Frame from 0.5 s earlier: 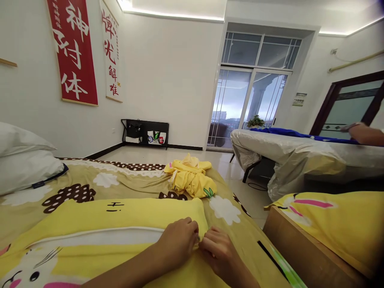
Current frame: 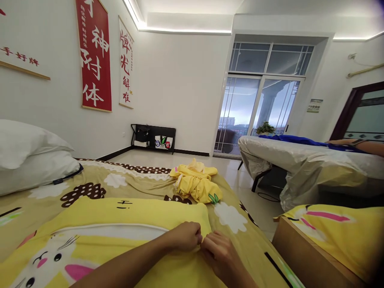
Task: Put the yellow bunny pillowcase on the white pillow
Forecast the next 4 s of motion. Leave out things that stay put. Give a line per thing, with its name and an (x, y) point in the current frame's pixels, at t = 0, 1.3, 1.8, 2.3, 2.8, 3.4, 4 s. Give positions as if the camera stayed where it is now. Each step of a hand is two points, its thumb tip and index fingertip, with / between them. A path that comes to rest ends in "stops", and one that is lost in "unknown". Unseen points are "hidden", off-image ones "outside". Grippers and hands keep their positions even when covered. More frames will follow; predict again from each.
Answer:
yellow bunny pillowcase: (117, 248) (136, 260) (126, 259) (112, 258) (114, 246) (115, 255) (119, 247)
left hand: (198, 239)/(199, 241) (161, 227)/(158, 232) (129, 223)/(126, 229) (124, 227)/(126, 228) (128, 241)/(128, 240) (124, 237)/(128, 237) (63, 231)/(58, 238)
right hand: (204, 244)/(204, 253) (203, 247)/(209, 250) (205, 244)/(212, 252) (138, 242)/(134, 235) (134, 249)/(135, 257) (137, 234)/(136, 238) (147, 234)/(140, 236)

